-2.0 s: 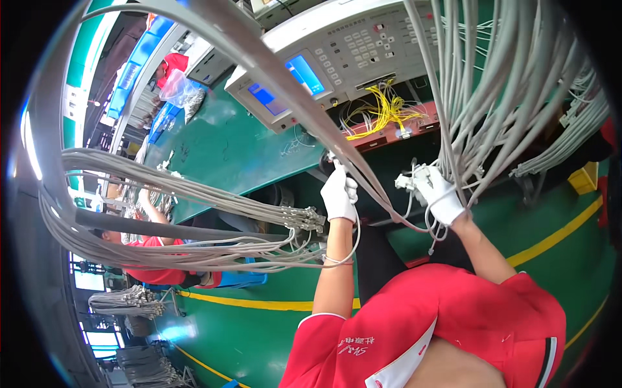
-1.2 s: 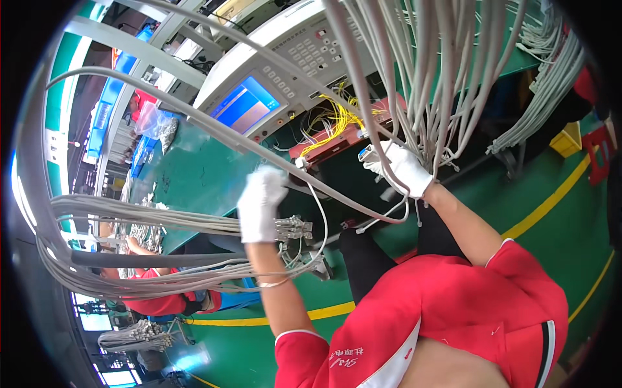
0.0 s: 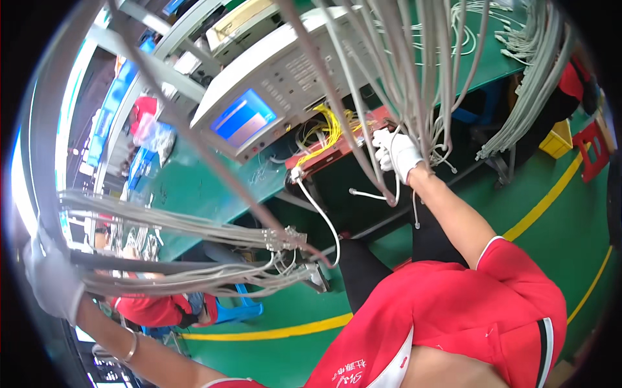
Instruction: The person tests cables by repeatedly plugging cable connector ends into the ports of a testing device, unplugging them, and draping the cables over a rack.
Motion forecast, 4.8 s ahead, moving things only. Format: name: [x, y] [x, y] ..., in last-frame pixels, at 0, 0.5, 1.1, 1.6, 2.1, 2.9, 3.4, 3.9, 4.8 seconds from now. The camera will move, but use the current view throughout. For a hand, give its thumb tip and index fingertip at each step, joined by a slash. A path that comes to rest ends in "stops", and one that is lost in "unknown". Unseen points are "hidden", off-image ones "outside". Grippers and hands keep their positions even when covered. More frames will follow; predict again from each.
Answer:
grey cable with connectors: [233, 184] [358, 163] [358, 163] [358, 163] [315, 161] [288, 148] hidden hidden hidden
grey cable with connectors: hidden hidden [219, 159] [244, 128] [248, 141] [246, 161] [229, 206] [326, 179] [351, 140]
right hand: [382, 133]/[382, 141] [433, 209]/[435, 212] [314, 245]/[321, 244] [355, 196]/[350, 191] [393, 136]/[392, 127] [373, 176]/[365, 168] [373, 157]/[371, 155] [386, 143]/[387, 145] [331, 218]/[330, 214]

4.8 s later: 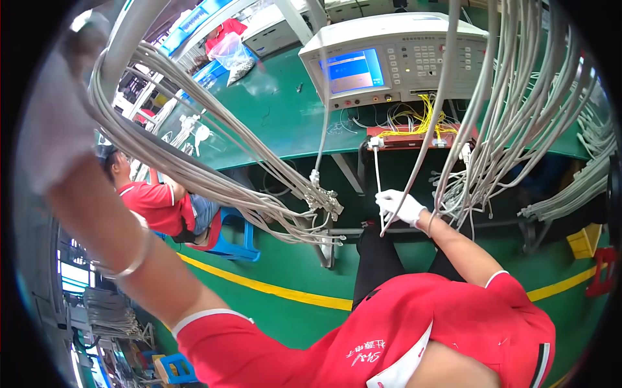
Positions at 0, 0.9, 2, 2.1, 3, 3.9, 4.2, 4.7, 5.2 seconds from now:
grey cable with connectors: [428, 141] [428, 141] [428, 141] [423, 153] [374, 131] hidden hidden hidden hidden
grey cable with connectors: hidden [327, 53] [304, 105] [326, 89] [320, 125] [300, 118] [386, 127] [355, 120] [422, 146]
right hand: [381, 201]/[380, 198] [404, 206]/[400, 212] [429, 176]/[429, 165] [449, 159]/[454, 146] [441, 177]/[434, 183] [434, 177]/[428, 179] [429, 177]/[429, 166] [464, 160]/[455, 162] [464, 146]/[453, 152]

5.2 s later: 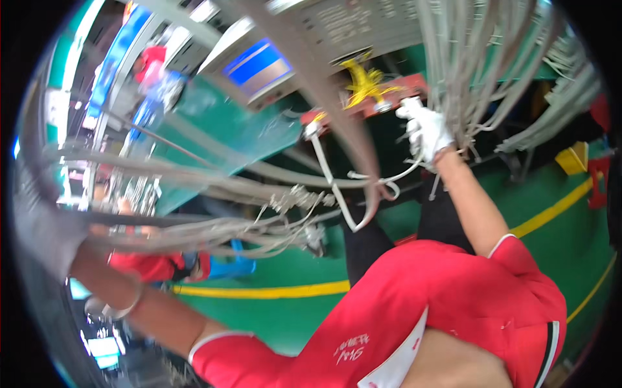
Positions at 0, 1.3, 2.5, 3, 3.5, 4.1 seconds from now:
grey cable with connectors: [345, 131] [400, 89] [400, 89] [400, 89] [400, 89] [326, 121]
grey cable with connectors: [165, 141] [271, 166] [296, 152] [312, 101] [238, 130] [321, 65]
left hand: [71, 173]/[55, 166] [334, 196]/[328, 192] [361, 200]/[358, 198] [359, 220]/[344, 215] [319, 166]/[320, 159] [329, 138]/[336, 143]
right hand: [412, 101]/[402, 110] [328, 189]/[328, 187] [368, 187]/[367, 188] [370, 179]/[366, 179] [383, 162]/[377, 158] [416, 111]/[416, 108]

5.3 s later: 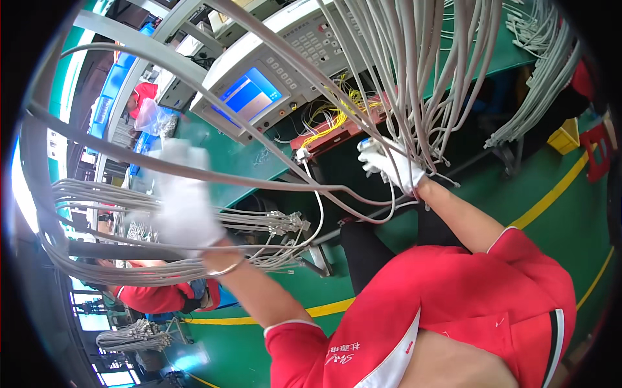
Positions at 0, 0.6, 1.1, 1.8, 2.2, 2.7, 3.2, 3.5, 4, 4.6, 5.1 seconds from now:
grey cable with connectors: [233, 179] [301, 204] [254, 137] [299, 163] [299, 163] [299, 163] [299, 163] [299, 163] [299, 163] [224, 174] [256, 166]
grey cable with connectors: hidden hidden hidden [160, 189] [242, 160] [243, 200] [224, 160] [217, 144] [219, 227] [306, 266] [314, 273]
left hand: [165, 188]/[168, 157] [148, 100]/[130, 85] [41, 236]/[36, 242] [113, 194]/[104, 184] [309, 213]/[308, 207] [290, 245]/[292, 249] [335, 247]/[345, 250] [360, 253]/[371, 260] [326, 193]/[333, 190] [294, 158]/[304, 158] [309, 180]/[301, 176]
right hand: [362, 154]/[358, 150] [388, 124]/[387, 126] [389, 124]/[396, 133] [361, 171]/[361, 182] [321, 244]/[303, 209] [328, 194]/[323, 197] [348, 185]/[349, 184] [351, 190]/[355, 187] [358, 195]/[350, 188] [373, 133]/[374, 115] [381, 163]/[376, 164]

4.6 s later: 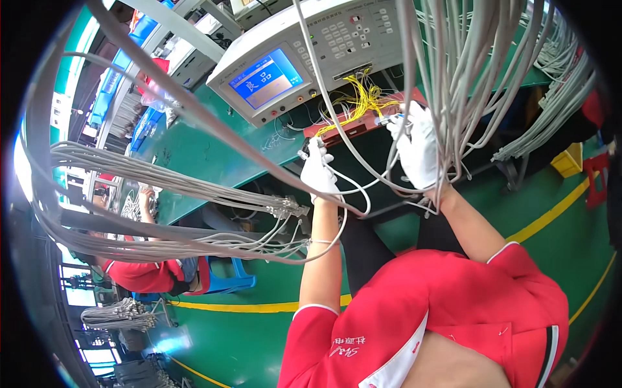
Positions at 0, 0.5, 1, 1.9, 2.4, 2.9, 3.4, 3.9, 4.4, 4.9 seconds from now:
grey cable with connectors: [243, 147] [272, 146] hidden hidden hidden hidden hidden hidden hidden hidden
grey cable with connectors: [316, 254] [321, 262] [308, 265] [394, 207] [354, 171] [459, 192] [435, 198] [422, 202] stops
grey cable with connectors: hidden hidden hidden hidden hidden hidden hidden [188, 163] [287, 167] [300, 102]
left hand: [313, 144]/[322, 145] [325, 168]/[316, 162] [323, 155]/[330, 155] [102, 65]/[61, 87] [35, 193]/[30, 189] unknown
right hand: [398, 130]/[402, 112] [400, 161]/[393, 162] [396, 153]/[387, 159] [410, 125]/[405, 132] [412, 122]/[409, 128] [419, 118]/[413, 130] [418, 106]/[405, 114] [498, 200]/[492, 203] [382, 222]/[376, 230] [355, 194]/[358, 200]

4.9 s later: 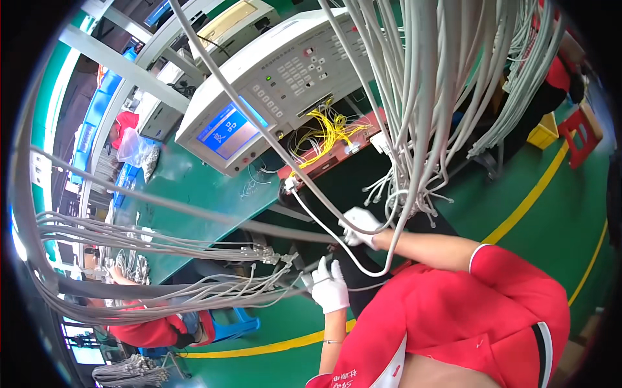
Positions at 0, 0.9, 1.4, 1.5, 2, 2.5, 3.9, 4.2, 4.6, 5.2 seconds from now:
grey cable with connectors: [400, 228] [400, 228] [405, 198] [367, 181] [367, 181] hidden hidden hidden hidden hidden
grey cable with connectors: [272, 141] [296, 97] [271, 119] [348, 277] [346, 293] [349, 280] [315, 298] [321, 292] [296, 300] [296, 300]
grey cable with connectors: hidden hidden hidden hidden hidden hidden [182, 206] [216, 183] [223, 166] [255, 161]
left hand: [338, 264]/[327, 259] [337, 241]/[322, 228] [296, 201]/[299, 196] [295, 185]/[302, 185] [302, 195]/[311, 194] [294, 180]/[304, 183] unknown
right hand: [341, 222]/[345, 228] [336, 203]/[332, 198] [386, 143]/[385, 133] [387, 158]/[382, 153] [366, 181]/[363, 182] [363, 179]/[359, 174] [378, 140]/[382, 145] [381, 130]/[383, 140] [311, 236]/[299, 213] [330, 217]/[335, 220]

